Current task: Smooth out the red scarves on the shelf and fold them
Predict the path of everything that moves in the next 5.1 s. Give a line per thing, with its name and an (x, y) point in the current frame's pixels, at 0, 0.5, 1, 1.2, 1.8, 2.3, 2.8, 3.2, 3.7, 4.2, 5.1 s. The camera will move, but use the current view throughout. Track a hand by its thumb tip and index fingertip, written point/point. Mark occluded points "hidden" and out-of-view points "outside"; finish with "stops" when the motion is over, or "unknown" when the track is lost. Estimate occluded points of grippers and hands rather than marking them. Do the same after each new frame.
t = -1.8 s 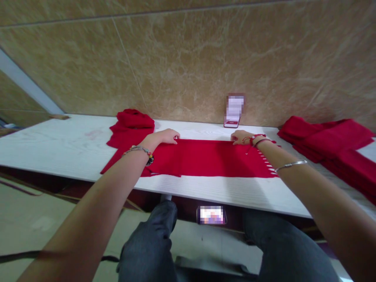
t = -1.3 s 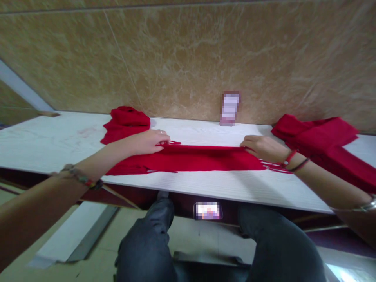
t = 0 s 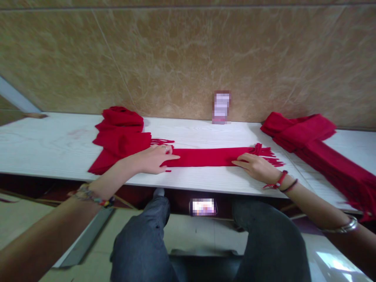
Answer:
red fringed scarf: (183, 157) (174, 155) stops
left hand: (170, 164)/(183, 158) (215, 163)/(220, 155) stops
right hand: (241, 164)/(232, 163) (257, 163)/(249, 164) (254, 152)/(249, 155) (259, 156)/(258, 159) (260, 161)/(259, 165) (258, 163)/(258, 168) (271, 159)/(270, 163) (256, 161)/(255, 164) (251, 153)/(245, 151) (272, 155)/(268, 152) (237, 149)/(233, 139)

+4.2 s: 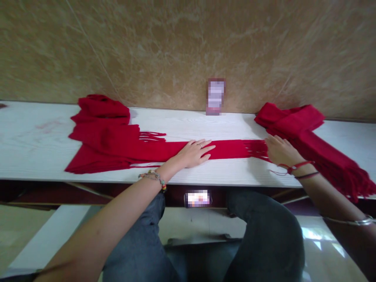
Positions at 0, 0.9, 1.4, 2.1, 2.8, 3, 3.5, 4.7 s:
red fringed scarf: (169, 150) (169, 150) (169, 150) (180, 151) (186, 150) (186, 149) (183, 150) (169, 146)
left hand: (210, 156)/(215, 148) (210, 155)/(214, 147) (210, 155)/(214, 146) (169, 157)/(173, 145) (163, 148)/(180, 147) (163, 150)/(179, 144) (155, 158)/(173, 151) (195, 155)/(201, 147)
right hand: (265, 147)/(261, 144) (231, 142)/(227, 131) (240, 140)/(238, 132) (214, 151)/(213, 141) (210, 157)/(205, 147) (210, 157)/(204, 147) (221, 155)/(213, 148) (239, 148)/(235, 140)

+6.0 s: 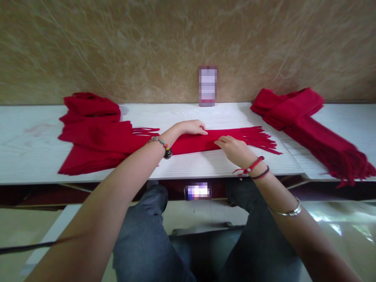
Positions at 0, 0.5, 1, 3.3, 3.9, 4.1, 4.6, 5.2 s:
red fringed scarf: (179, 145) (187, 139) (183, 136) (162, 147) (158, 145) (157, 147) (136, 143) (139, 140)
left hand: (207, 135)/(204, 136) (213, 126)/(217, 120) (218, 115)/(227, 105) (195, 143)/(202, 135) (188, 125)/(194, 124) (190, 131)/(196, 123) (196, 139)/(200, 121) (200, 138)/(197, 135)
right hand: (222, 146)/(215, 146) (223, 141)/(217, 140) (217, 125)/(220, 117) (215, 133)/(207, 129) (215, 134)/(212, 127) (214, 135)/(212, 128) (213, 135)/(209, 128) (208, 128)/(205, 129)

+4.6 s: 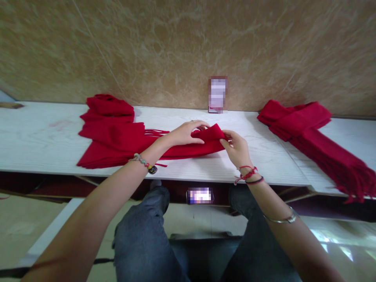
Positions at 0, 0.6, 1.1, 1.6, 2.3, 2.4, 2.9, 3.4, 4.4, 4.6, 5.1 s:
red fringed scarf: (150, 143) (153, 141) (171, 142) (171, 141) (176, 148) stops
left hand: (205, 143)/(210, 127) (208, 143)/(206, 140) (207, 133)/(205, 133) (219, 150)/(216, 132) (221, 155)/(233, 150) (217, 153)/(231, 150) (226, 155)/(228, 154) (226, 152)/(228, 151) (228, 159)/(228, 158) (233, 160)/(233, 153) (224, 156)/(221, 146)
right hand: (221, 141)/(218, 134) (217, 134)/(215, 134) (233, 125)/(231, 117) (245, 138)/(241, 135) (246, 147)/(239, 142) (246, 147)/(240, 142) (247, 155)/(238, 153) (243, 156)/(238, 152) (248, 157)/(242, 158) (247, 152)/(241, 154) (234, 148)/(229, 140)

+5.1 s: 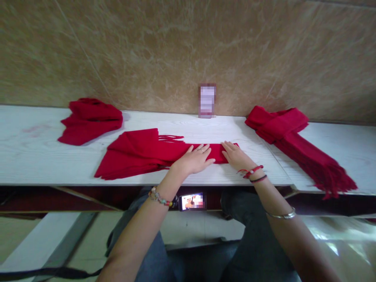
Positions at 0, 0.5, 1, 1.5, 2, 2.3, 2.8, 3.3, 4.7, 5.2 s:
red fringed scarf: (167, 152) (193, 150) (192, 151) (198, 152) (195, 153) (204, 152) (204, 151) (204, 151) (190, 151) (179, 153)
left hand: (213, 160)/(211, 150) (164, 146)/(156, 135) (149, 140)/(150, 129) (154, 151)/(150, 133) (142, 149)/(129, 129) (161, 149)/(156, 134) (156, 143)/(157, 133) (163, 151)/(161, 130) (111, 152)/(114, 143) (90, 150)/(93, 142)

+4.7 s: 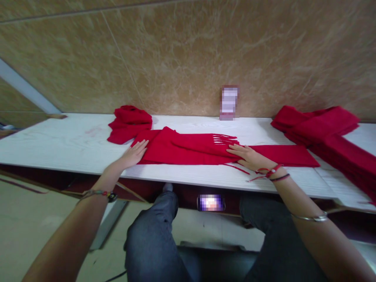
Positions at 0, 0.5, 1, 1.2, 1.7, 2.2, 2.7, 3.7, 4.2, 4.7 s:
red fringed scarf: (211, 153) (201, 154) (194, 153) (194, 153) (194, 152) (193, 153) (193, 152) (191, 152) (180, 150) (179, 150)
left hand: (144, 150)/(146, 143) (129, 148)/(131, 141) unknown
right hand: (238, 160)/(224, 152) (235, 160)/(221, 153) (231, 160)/(218, 154) (230, 160)/(220, 151) (238, 157)/(227, 154) (242, 157)/(229, 154) (240, 160)/(228, 157) (239, 163)/(227, 160) (237, 160)/(228, 155) (261, 156)/(251, 150)

